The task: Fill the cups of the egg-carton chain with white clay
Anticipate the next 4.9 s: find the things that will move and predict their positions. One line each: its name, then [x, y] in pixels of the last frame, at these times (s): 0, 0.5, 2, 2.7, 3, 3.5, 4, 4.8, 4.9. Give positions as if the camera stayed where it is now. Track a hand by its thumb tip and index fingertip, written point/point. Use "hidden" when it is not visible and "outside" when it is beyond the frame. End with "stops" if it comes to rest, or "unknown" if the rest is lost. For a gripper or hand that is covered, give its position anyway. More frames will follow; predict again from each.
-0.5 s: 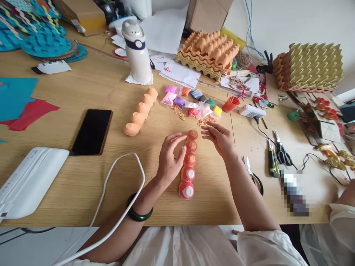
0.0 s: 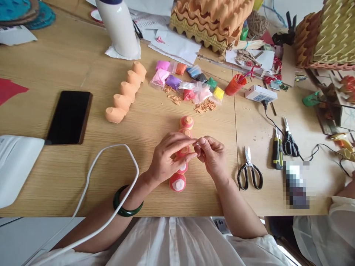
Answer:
small piece of white clay: hidden [191, 146] [201, 136] [184, 153] [180, 153] [183, 152] [182, 152] hidden hidden
left hand: [196, 151]/[198, 141] [192, 147]/[195, 142] [185, 137]/[182, 137] [186, 151]/[182, 150] [184, 150]/[180, 156] [187, 154]/[181, 157] [187, 155]/[181, 159] [171, 164]/[172, 160] [167, 163]/[166, 156]
right hand: [198, 136]/[196, 149] [192, 140]/[192, 151] [199, 133]/[199, 134] [180, 162]/[179, 152] [180, 159]/[181, 154] [179, 155]/[181, 154] [176, 158]/[179, 154] [195, 133]/[199, 140] [196, 137]/[201, 142]

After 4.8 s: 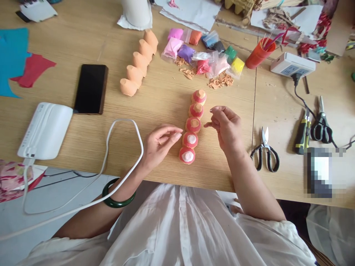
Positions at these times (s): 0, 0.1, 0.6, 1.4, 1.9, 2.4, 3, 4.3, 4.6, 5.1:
red and orange egg-carton chain: [194, 125] [194, 125] [194, 125] [196, 105] [195, 109] [194, 109] [191, 106] [197, 105] stops
left hand: [182, 135]/[183, 133] [178, 134]/[177, 130] [180, 137]/[181, 134] [203, 114]/[200, 110] [201, 125]/[201, 115] [202, 124]/[201, 116] [199, 121]/[197, 115] [199, 115]/[196, 111] [200, 118]/[195, 113] [196, 114]/[197, 110]
right hand: [208, 104]/[212, 114] [209, 109]/[214, 116] [207, 132]/[207, 142] [208, 110]/[209, 122] [210, 108]/[209, 123] [208, 110]/[208, 123] [209, 115]/[210, 117] [207, 113]/[205, 126] stops

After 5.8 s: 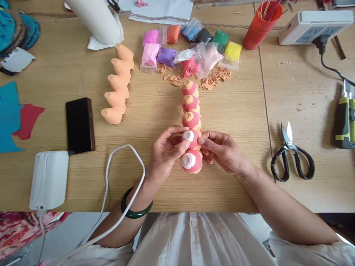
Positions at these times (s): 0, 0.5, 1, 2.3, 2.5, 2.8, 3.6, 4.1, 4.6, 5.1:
left hand: [192, 139]/[186, 131] [189, 141]/[186, 131] [193, 140]/[186, 132] [195, 152]/[196, 127] [192, 150]/[194, 127] [193, 152]/[185, 118] [190, 144]/[196, 131] [189, 143]/[194, 135] [192, 143]/[196, 121] [197, 141]/[196, 127]
right hand: [195, 139]/[203, 148] [193, 142]/[200, 148] [192, 142]/[201, 150] [202, 137]/[202, 145] [201, 138]/[204, 147] [203, 140]/[203, 146] [202, 144]/[201, 146] [197, 148]/[198, 150] [203, 132]/[207, 144] [203, 133]/[200, 138]

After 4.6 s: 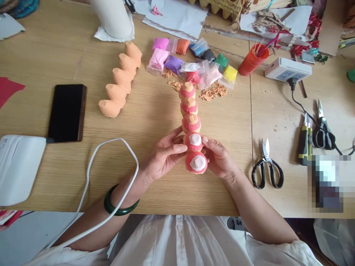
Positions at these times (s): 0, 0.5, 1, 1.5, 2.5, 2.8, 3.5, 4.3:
left hand: [190, 145]/[195, 127] [194, 145]/[194, 132] [190, 141]/[193, 132] [196, 150]/[188, 118] [183, 135]/[191, 126] [192, 144]/[194, 124] [189, 142]/[195, 122] [189, 142]/[189, 126]
right hand: [202, 137]/[202, 148] [201, 138]/[196, 143] [198, 139]/[199, 149] [195, 143]/[199, 153] [194, 143]/[197, 152] [194, 143]/[196, 151] [195, 143]/[199, 153] [208, 136]/[206, 134]

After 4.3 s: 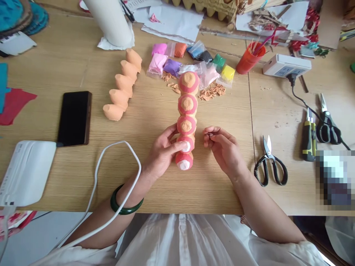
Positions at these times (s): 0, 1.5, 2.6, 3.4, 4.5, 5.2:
red and orange egg-carton chain: [187, 125] [188, 133] stops
small piece of white clay: hidden hidden [197, 151] [195, 150] hidden [190, 150]
left hand: [188, 141]/[188, 125] [187, 138]/[187, 134] [195, 151]/[198, 149] [191, 148]/[192, 150] [183, 140]/[184, 146] [183, 143]/[187, 152]
right hand: [207, 135]/[206, 133] [200, 133]/[197, 137] [199, 145]/[188, 131] [193, 152]/[191, 152] [205, 137]/[203, 141] [190, 151]/[193, 154]

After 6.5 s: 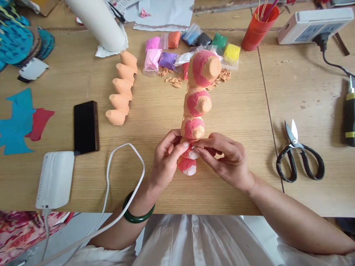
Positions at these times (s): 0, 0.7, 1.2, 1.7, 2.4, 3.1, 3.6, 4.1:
left hand: [189, 139]/[190, 138] [191, 139]/[193, 133] [195, 144]/[197, 136] [196, 146]/[194, 132] [191, 140]/[191, 135] [190, 141]/[190, 133] [186, 139]/[190, 134] [185, 138]/[189, 134]
right hand: [196, 148]/[193, 149] [197, 149]/[191, 148] [198, 149]/[191, 148] [195, 150]/[189, 147] [197, 148]/[191, 146] [202, 144]/[194, 145] [201, 150]/[191, 152] [202, 144]/[195, 148]

